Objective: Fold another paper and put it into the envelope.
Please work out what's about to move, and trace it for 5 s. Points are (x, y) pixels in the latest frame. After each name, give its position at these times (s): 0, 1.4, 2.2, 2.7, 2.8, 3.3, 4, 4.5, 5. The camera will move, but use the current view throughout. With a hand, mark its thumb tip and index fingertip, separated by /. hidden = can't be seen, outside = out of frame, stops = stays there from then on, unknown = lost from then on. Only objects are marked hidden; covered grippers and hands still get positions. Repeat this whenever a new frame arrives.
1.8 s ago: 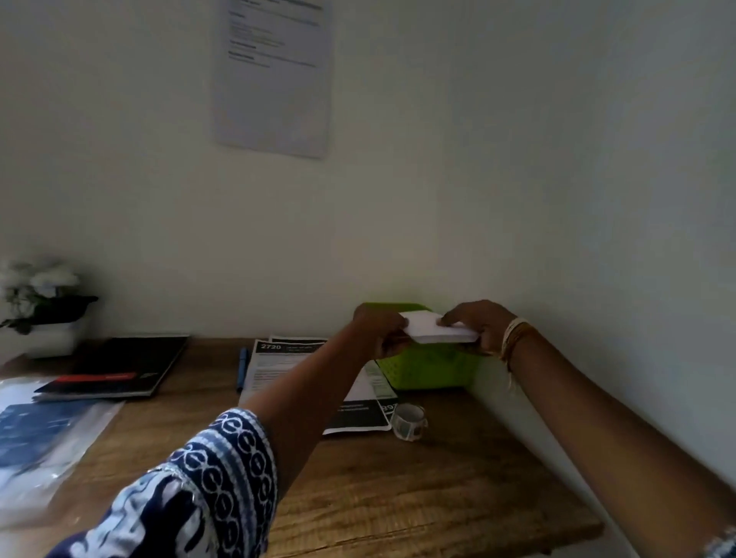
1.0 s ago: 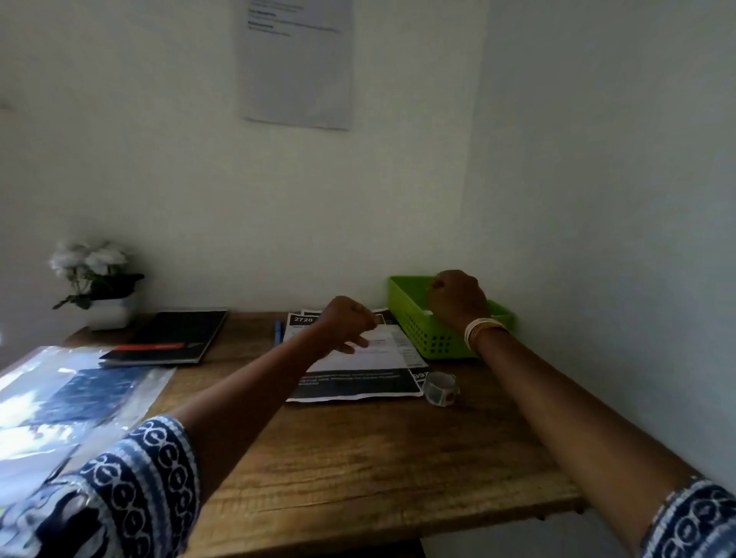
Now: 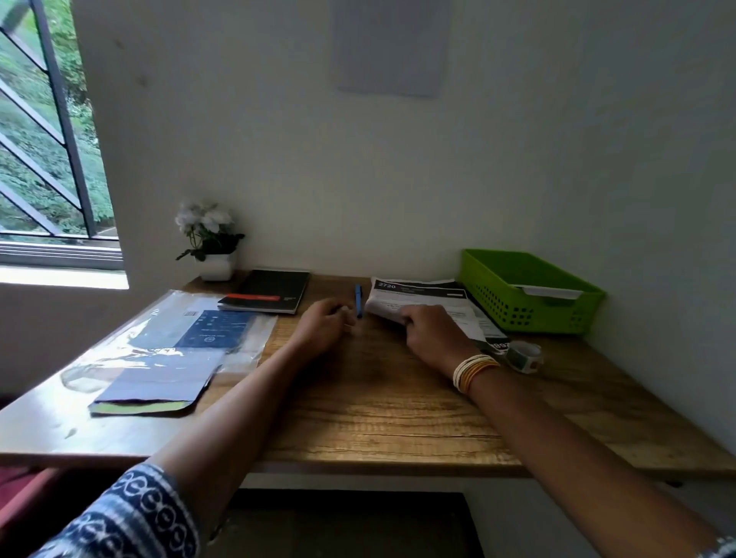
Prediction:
printed paper sheet marked 2720: (419, 304) (376, 354) (376, 355) (397, 352) (394, 352) (391, 357) (405, 353) (390, 349) (405, 350)
left hand: (348, 307)/(357, 310) (309, 328)/(300, 319) (322, 317)/(309, 314) (338, 303)/(345, 319) (354, 318)/(354, 322) (351, 319)/(346, 311) (370, 337)/(382, 326) (365, 331)/(365, 314) (386, 332)/(398, 308)
right hand: (407, 319)/(394, 313) (477, 326)/(451, 340) (379, 347)/(387, 327) (383, 339)/(370, 334) (391, 329)/(377, 328) (387, 339)/(383, 338) (410, 336)/(415, 325) (401, 336)/(405, 327) (405, 301)/(398, 324)

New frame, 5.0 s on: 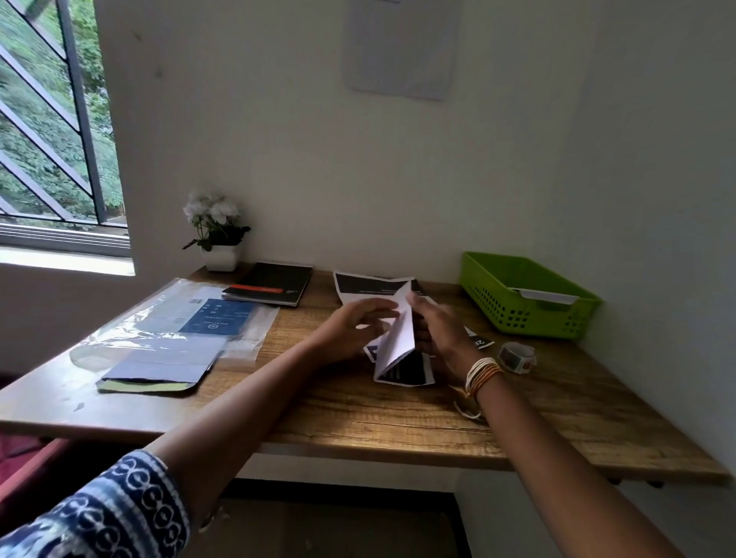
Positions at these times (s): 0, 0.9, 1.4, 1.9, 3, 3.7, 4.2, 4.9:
white envelope: (167, 354) (167, 354) (167, 354) (167, 354) (159, 319) (252, 191) (267, 287) (243, 316)
left hand: (384, 327)/(397, 305) (382, 346)/(386, 326) (367, 344)/(361, 320) (245, 354)/(249, 326) (112, 333)/(127, 322) (191, 262)/(185, 267) (190, 297)/(199, 255) (290, 317)/(271, 313)
right hand: (403, 298)/(396, 320) (383, 341)/(389, 330) (413, 356)/(433, 341) (295, 356)/(300, 343) (191, 325)/(185, 324) (374, 147)/(359, 153) (332, 263)/(323, 285) (309, 338)/(302, 297)

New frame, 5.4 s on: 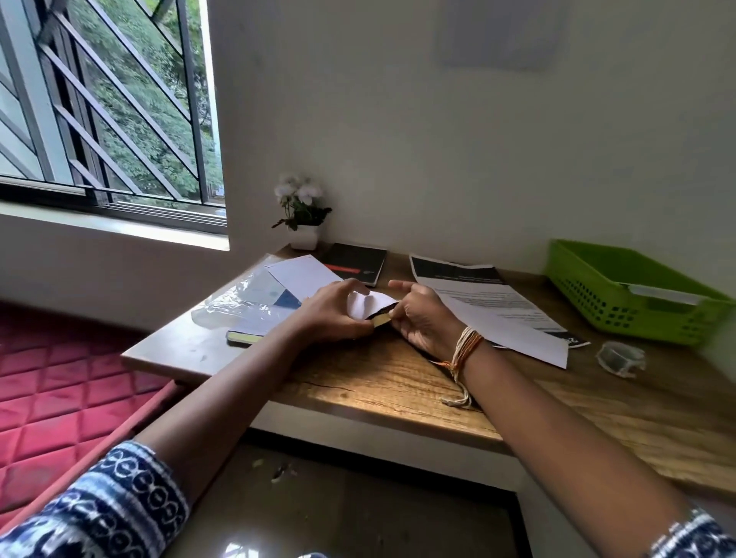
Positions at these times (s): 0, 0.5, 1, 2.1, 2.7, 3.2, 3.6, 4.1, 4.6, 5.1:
printed paper sheet marked 2720: (506, 333) (506, 333) (506, 338) (441, 328) (437, 328) (423, 318) (428, 309) (409, 303) (414, 307) hidden
white envelope: (329, 288) (348, 280) (367, 277) (367, 264) (373, 267) (377, 268) (385, 273) (384, 269) (397, 278) (398, 280)
left hand: (376, 324)/(370, 294) (364, 312)/(363, 305) (362, 308)/(374, 308) (383, 297)/(402, 278) (384, 294)/(404, 276) (376, 290)/(381, 292) (397, 299)/(399, 302) (392, 296)/(395, 296) (396, 302)/(402, 299) (399, 306)/(404, 303)
right hand: (397, 318)/(387, 288) (398, 309)/(402, 288) (450, 332)/(471, 301) (419, 297)/(433, 280) (423, 306)/(424, 308) (422, 327)/(429, 331) (422, 292)/(432, 291) (416, 300)/(418, 293) (410, 311)/(410, 297) (421, 312)/(416, 302)

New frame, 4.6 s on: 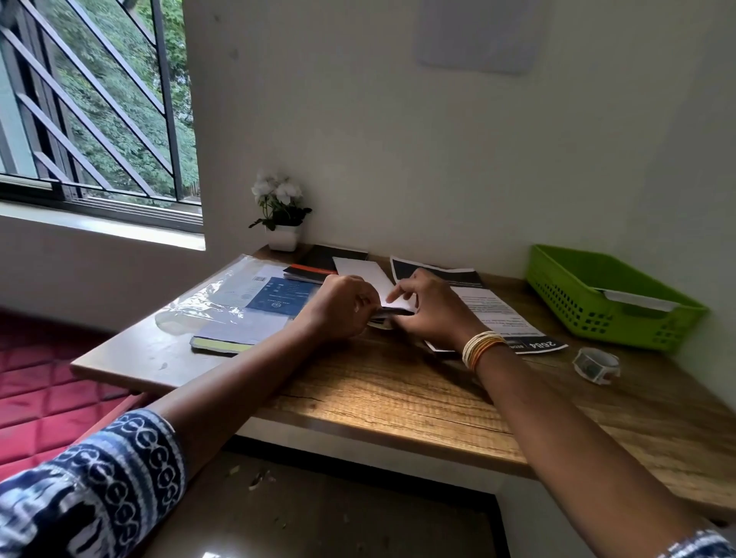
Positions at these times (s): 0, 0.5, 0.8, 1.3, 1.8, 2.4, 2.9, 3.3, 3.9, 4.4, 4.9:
white envelope: (371, 283) (372, 285) (372, 284) (371, 287) (369, 287) (364, 284) (372, 277) (352, 248) (340, 246) (363, 249) (425, 321)
left hand: (374, 306)/(380, 304) (377, 311)/(382, 307) (368, 302)/(372, 299) (383, 321)/(374, 321) (374, 321)/(380, 315) (379, 314)/(379, 315) (389, 312)/(381, 309) (315, 244)/(316, 237) (289, 233)/(292, 226) (292, 237)/(296, 232) (345, 309)/(351, 280)
right hand: (387, 316)/(388, 302) (400, 317)/(394, 307) (409, 333)/(394, 306) (401, 320)/(399, 318) (396, 322)/(393, 320) (400, 315)/(405, 316) (389, 298)/(390, 305) (401, 269)/(393, 284) (420, 269)/(417, 274) (421, 263)/(420, 263) (496, 345)/(506, 319)

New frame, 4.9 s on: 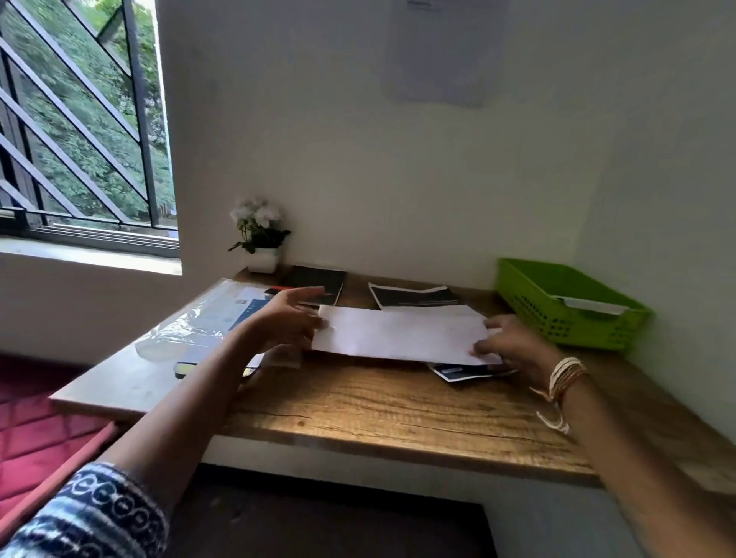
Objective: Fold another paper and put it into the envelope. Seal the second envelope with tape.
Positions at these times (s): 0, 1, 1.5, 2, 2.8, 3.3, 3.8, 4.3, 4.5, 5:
white envelope: (403, 335) (391, 344) stops
roll of sticker tape: (558, 365) (558, 364) (463, 303) (460, 309) (462, 312) (476, 318) (553, 365) hidden hidden hidden
small piece of sticker tape: hidden hidden hidden hidden (466, 313) (513, 290) (544, 299) (488, 304) (486, 305) (480, 329)
left hand: (326, 327)/(330, 299) (472, 358)/(460, 344) (458, 323)/(451, 306) (452, 315)/(452, 307) (451, 315)/(455, 303) (463, 320)/(477, 310) (544, 362)/(554, 358) (480, 309)/(474, 314) (476, 309)/(476, 313) (467, 326)/(469, 329)
right hand: (469, 354)/(477, 329) (544, 362)/(550, 371) (467, 315)/(466, 301) (464, 316)/(470, 295) (473, 304)/(475, 298) (519, 289)/(521, 289) (547, 300)/(557, 302) (497, 306)/(496, 301) (494, 307)/(495, 305) (478, 328)/(483, 329)

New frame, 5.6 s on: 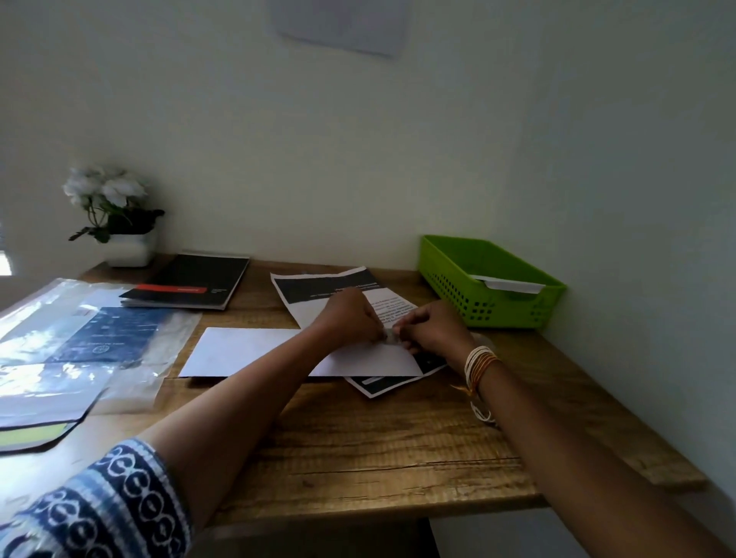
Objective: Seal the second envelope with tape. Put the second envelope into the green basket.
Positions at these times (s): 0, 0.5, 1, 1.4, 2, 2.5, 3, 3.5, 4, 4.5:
white envelope: (293, 352) (293, 352) (293, 352) (305, 361) (339, 320) (489, 282) (519, 257) (503, 280) (512, 285) (512, 285)
small piece of sticker tape: (391, 336) (390, 337) (390, 338) (385, 331) (384, 238) (452, 202) hidden hidden hidden hidden
left hand: (380, 331)/(378, 325) (382, 333)/(384, 325) (385, 348)/(366, 318) (381, 349)/(344, 326) (368, 230)/(358, 246) (453, 253)/(440, 266) (489, 264)/(480, 268) (464, 261)/(455, 272) (352, 312)/(358, 313) (259, 327)/(268, 313)
right hand: (396, 331)/(397, 331) (390, 333)/(392, 330) (397, 347)/(394, 329) (394, 350)/(399, 328) (401, 291)/(400, 289) (486, 261)/(481, 262) (509, 248)/(516, 250) (498, 267)/(500, 271) (368, 299)/(392, 309) (288, 335)/(321, 316)

